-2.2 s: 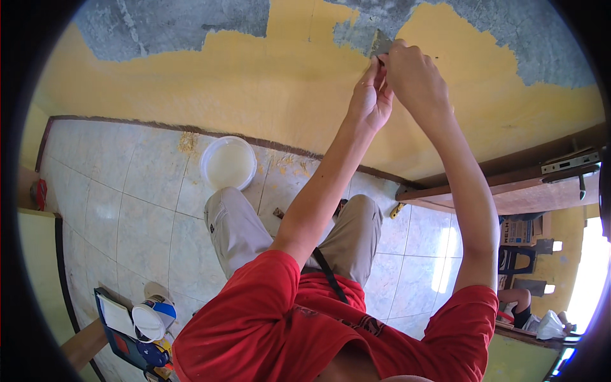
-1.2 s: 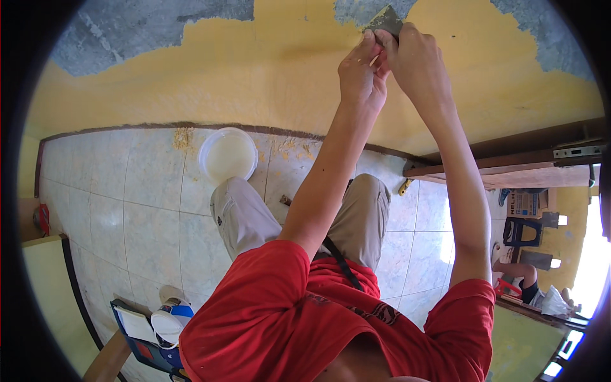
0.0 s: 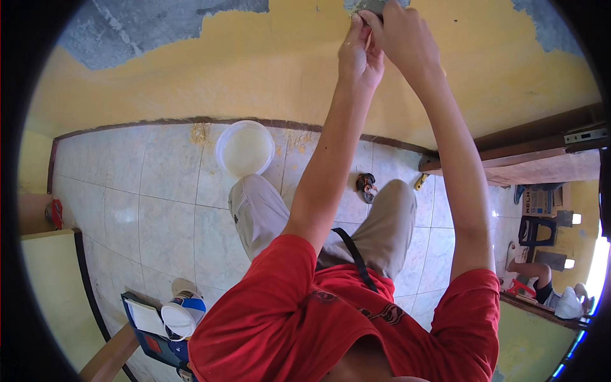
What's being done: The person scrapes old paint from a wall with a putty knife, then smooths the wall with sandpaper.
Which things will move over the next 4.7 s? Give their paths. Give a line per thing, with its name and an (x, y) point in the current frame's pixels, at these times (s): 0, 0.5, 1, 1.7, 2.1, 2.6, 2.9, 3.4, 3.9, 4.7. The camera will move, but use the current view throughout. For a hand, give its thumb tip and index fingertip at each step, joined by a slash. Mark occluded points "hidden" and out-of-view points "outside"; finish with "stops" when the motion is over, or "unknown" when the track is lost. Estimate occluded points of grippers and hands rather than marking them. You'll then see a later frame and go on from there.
putty knife with wooden handle: (374, 9) (346, 120) (344, 196) outside outside outside outside outside outside outside
left hand: (349, 17)/(361, 18) (308, 186)/(302, 184) (313, 185)/(312, 182) outside outside outside outside outside outside outside
right hand: (374, 17)/(390, 25) (344, 119)/(344, 107) (339, 180)/(337, 180) outside (394, 2)/(396, 2) outside outside outside outside outside

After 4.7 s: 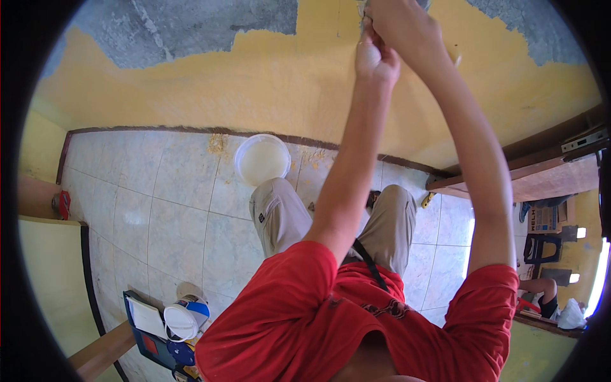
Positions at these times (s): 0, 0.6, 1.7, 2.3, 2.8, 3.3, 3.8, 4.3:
putty knife with wooden handle: (368, 13) (371, 37) (320, 120) (365, 117) (348, 175) (339, 183) (426, 64) (424, 55)
left hand: (365, 20)/(371, 14) (360, 47)/(371, 46) (314, 201)/(313, 195) (312, 198)/(312, 194) (325, 193)/(325, 189) (315, 199)/(315, 196) (313, 194)/(314, 191) (321, 189)/(322, 185)
right hand: (382, 8)/(389, 13) (368, 33)/(377, 33) (317, 119)/(314, 132) (360, 143)/(368, 117) (351, 187)/(356, 164) (336, 190)/(341, 181) (433, 78)/(434, 71) (433, 69)/(435, 68)

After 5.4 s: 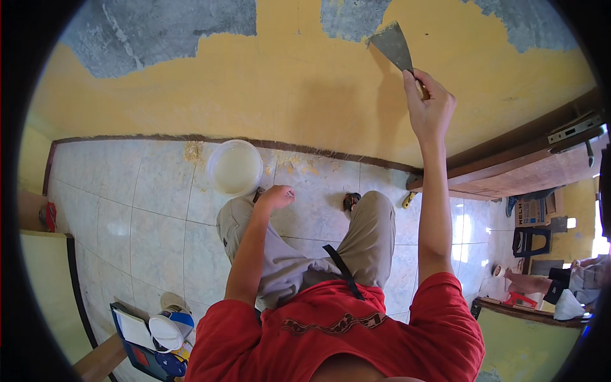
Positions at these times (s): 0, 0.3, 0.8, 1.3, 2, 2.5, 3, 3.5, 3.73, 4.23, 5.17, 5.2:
putty knife with wooden handle: (400, 57) (398, 64) (396, 59) (375, 36) (382, 38) (385, 37) (380, 36) (359, 107) (334, 201) (307, 161) (302, 169) (301, 167)
left hand: (294, 200)/(293, 195) (296, 199)/(295, 195) (367, 72)/(380, 69) (361, 46)/(374, 44) (366, 45)/(376, 51) (366, 47)/(378, 49) (361, 46)/(369, 47) (328, 118)/(333, 117) (287, 200)/(283, 197) (308, 180)/(304, 166) (310, 179)/(297, 165) (309, 178)/(296, 166)
right hand: (409, 75)/(413, 75) (402, 83)/(409, 81) (395, 61)/(400, 68) (374, 37)/(390, 47) (379, 38)/(397, 45) (382, 40)/(398, 46) (376, 41)/(391, 52) (357, 105)/(357, 115) (331, 186)/(328, 184) (306, 160)/(308, 165) (319, 158)/(327, 150) (318, 159)/(326, 149)

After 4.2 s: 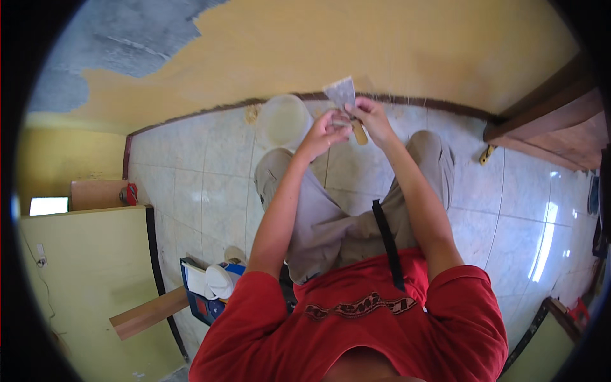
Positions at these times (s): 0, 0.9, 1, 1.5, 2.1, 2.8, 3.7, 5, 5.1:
putty knife with wooden handle: (347, 108) (344, 117) (343, 116) (342, 108) (350, 118) (355, 112) (361, 103) outside outside
left hand: (349, 129)/(347, 115) (353, 127)/(340, 114) (352, 127)/(339, 116) (352, 129)/(345, 125) (348, 129)/(342, 132) (355, 127)/(344, 121) (357, 118)/(347, 112) (372, 154)/(371, 147) (374, 150)/(375, 143)
right hand: (347, 107)/(349, 112) (368, 106)/(380, 97) (366, 106)/(377, 96) (347, 112)/(359, 91) (368, 103)/(380, 93) (357, 119)/(374, 101) (374, 118)/(382, 103) outside outside

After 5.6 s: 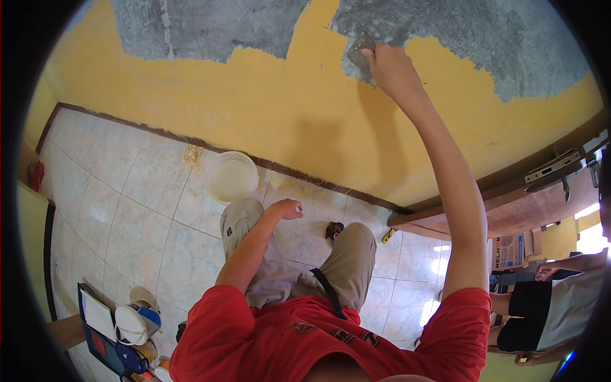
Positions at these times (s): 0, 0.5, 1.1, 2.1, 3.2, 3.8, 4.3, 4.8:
putty knife with wooden handle: (364, 53) (353, 50) (341, 186) (364, 146) (356, 69) (362, 68) (357, 67) (347, 61)
left hand: (302, 218)/(300, 211) (297, 214)/(294, 208) (290, 211)/(288, 206) (289, 160)/(287, 157) (346, 79)/(354, 82) (350, 75)/(359, 81) (344, 75)/(353, 77) (337, 68)/(345, 73)
right hand: (366, 48)/(382, 61) (356, 49)/(369, 60) (336, 180)/(337, 189) (361, 149)/(359, 149) (360, 73)/(368, 77) (364, 71)/(375, 77) (357, 69)/(370, 76) (353, 66)/(361, 72)

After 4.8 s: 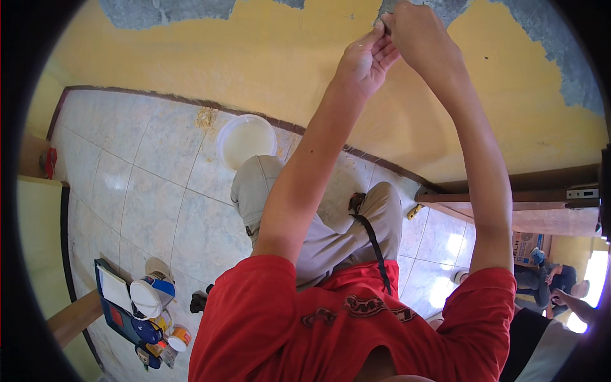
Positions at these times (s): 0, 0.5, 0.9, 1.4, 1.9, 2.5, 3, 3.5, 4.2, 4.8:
putty knife with wooden handle: (389, 15) (383, 7) (349, 48) (295, 126) (279, 109) (261, 92) (277, 73) (251, 97) (220, 90) (228, 77)
dark and orange sandpaper piece: (357, 202) (357, 202) (357, 202) (356, 198) (237, 148) hidden hidden (266, 108) outside (355, 36)
left hand: (374, 22)/(385, 30) (369, 14)/(380, 23) (347, 29)/(354, 41) (357, 56)/(349, 71) (242, 64)/(245, 86) (238, 60)/(241, 77) (261, 55)/(259, 68) (237, 30)/(248, 45) (183, 63)/(196, 64) (191, 49)/(206, 50)
right hand: (397, 22)/(405, 30) (379, 7)/(397, 18) (390, 66)/(374, 75) (358, 198)/(360, 186) (243, 150)/(245, 144) (241, 139)/(247, 137) (204, 152)/(208, 149) (252, 107)/(252, 105) outside (355, 41)/(353, 37)

